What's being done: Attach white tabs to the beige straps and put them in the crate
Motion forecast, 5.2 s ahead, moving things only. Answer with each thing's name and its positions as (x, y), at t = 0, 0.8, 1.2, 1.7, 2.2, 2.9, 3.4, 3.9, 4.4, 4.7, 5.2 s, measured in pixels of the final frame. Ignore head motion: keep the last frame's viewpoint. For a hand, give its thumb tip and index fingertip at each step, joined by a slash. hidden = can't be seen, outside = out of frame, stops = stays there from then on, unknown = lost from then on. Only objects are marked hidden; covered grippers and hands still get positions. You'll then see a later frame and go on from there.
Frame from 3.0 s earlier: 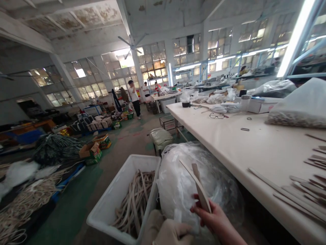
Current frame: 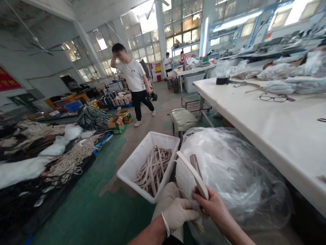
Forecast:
bunch of beige straps: (200, 182) (196, 182) (197, 185) (197, 191) (196, 198) (199, 200) (197, 202) (195, 202) (190, 202) (195, 203) (193, 202)
beige strap: hidden hidden hidden hidden (178, 204) (180, 193) (180, 195) (180, 203) (174, 202) (180, 207) (173, 201)
translucent white plastic sleeve: (196, 211) (195, 211) (174, 175) (157, 172) (158, 176) (158, 183) (157, 183) (157, 186) (159, 193) (165, 194) (156, 189)
right hand: (192, 193)/(194, 192) (189, 190)/(190, 192) (191, 186)/(188, 191) unknown

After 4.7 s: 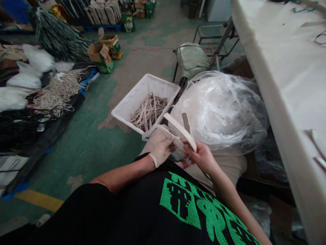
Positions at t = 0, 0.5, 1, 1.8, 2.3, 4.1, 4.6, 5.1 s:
bunch of beige straps: (190, 140) (190, 138) (193, 138) (188, 140) (195, 139) (203, 156) (217, 159) (239, 155)
beige strap: (176, 141) (170, 136) (166, 133) (170, 138) (179, 141) (205, 171) (196, 159) (190, 155)
translucent white plastic sleeve: (163, 131) (155, 127) (150, 129) (160, 132) hidden (173, 138) (176, 141) (173, 141)
left hand: (173, 137)/(174, 137) (169, 134)/(168, 133) (170, 134)/(168, 133) (178, 140)/(177, 140) unknown
right hand: (183, 147)/(181, 145) (184, 144)/(183, 146) (186, 144)/(186, 146) (188, 147)/(186, 145) (188, 144)/(186, 143) (191, 158)/(190, 157) (196, 159)/(195, 157) (204, 160)/(201, 160)

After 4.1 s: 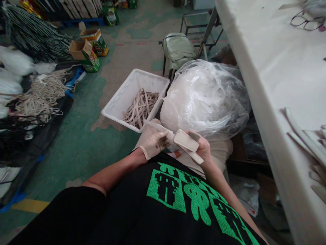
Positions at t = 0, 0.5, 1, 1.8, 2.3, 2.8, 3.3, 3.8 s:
bunch of beige straps: (188, 142) (201, 143) (221, 136) (220, 114) (211, 118) (225, 121) (199, 127) (210, 124)
beige strap: (193, 155) (184, 146) (179, 143) (179, 159) (183, 157) (182, 155) (180, 155) (186, 151)
translucent white plastic sleeve: (162, 129) (165, 131) (164, 132) (170, 158) (179, 162) (175, 153) (177, 153) (181, 155)
left hand: (169, 132)/(167, 131) (169, 133)/(169, 132) (161, 127)/(168, 129) unknown
right hand: (178, 145)/(178, 144) (183, 146)/(182, 144) (190, 145)/(188, 146) (203, 118)/(202, 119) (194, 125)/(194, 126) (202, 128)/(202, 130) (189, 136)/(190, 138) (193, 130)/(192, 131)

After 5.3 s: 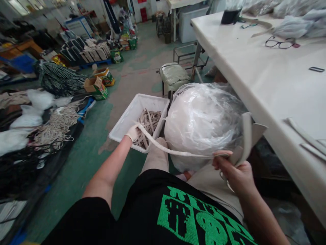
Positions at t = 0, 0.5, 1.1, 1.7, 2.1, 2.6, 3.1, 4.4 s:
bunch of beige straps: (246, 146) (187, 152) (209, 162) (213, 160) (221, 160) (208, 144) (207, 144) (243, 165)
translucent white plastic sleeve: hidden hidden hidden hidden (190, 115) (193, 146) (197, 152) (215, 160)
left hand: (140, 124)/(144, 124) (161, 103)/(161, 100) unknown
right hand: (216, 156)/(214, 156) (181, 163)/(177, 158) (201, 168)/(196, 163) (205, 163)/(198, 161) (211, 162)/(201, 160) (199, 147)/(195, 158) (200, 146)/(201, 158) (237, 155)/(216, 156)

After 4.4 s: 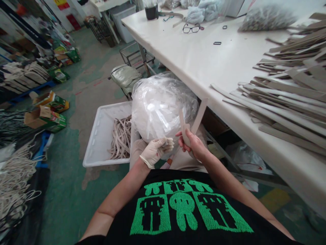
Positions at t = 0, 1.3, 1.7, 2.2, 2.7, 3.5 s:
bunch of beige straps: (193, 133) (194, 139) (175, 146) (126, 168) (135, 158) (142, 155)
beige strap: (183, 127) (175, 138) (154, 140) (104, 169) (119, 156) (131, 155)
translucent white plastic sleeve: (174, 140) (176, 141) (140, 140) (113, 158) (101, 158) (120, 155)
left hand: (168, 138)/(170, 141) (178, 137)/(181, 136) (143, 136)/(147, 134) (93, 173)/(101, 164) (123, 158)/(128, 154) (132, 154)/(137, 151)
right hand: (185, 128)/(176, 136) (182, 147)/(177, 154) (167, 151)/(169, 158) (134, 170)/(135, 175) (142, 161)/(143, 166) (147, 159)/(150, 163)

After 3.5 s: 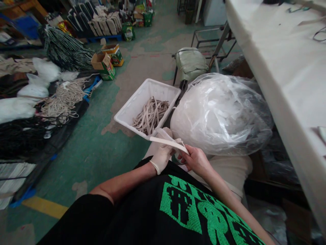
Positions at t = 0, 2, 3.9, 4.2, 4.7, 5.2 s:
bunch of beige straps: (178, 146) (234, 171) (265, 142) (260, 152) (177, 151) (217, 161)
beige strap: (170, 140) (183, 164) (226, 146) (197, 161) (148, 116) hidden
translucent white plastic sleeve: (162, 133) (172, 151) (215, 151) (177, 167) (147, 110) hidden
left hand: (175, 140)/(177, 140) (158, 123)/(160, 122) unknown
right hand: (182, 153)/(181, 158) (216, 180)/(208, 180) (233, 142)/(226, 140) (244, 150)/(242, 148) (180, 154)/(173, 152) (209, 164)/(197, 164)

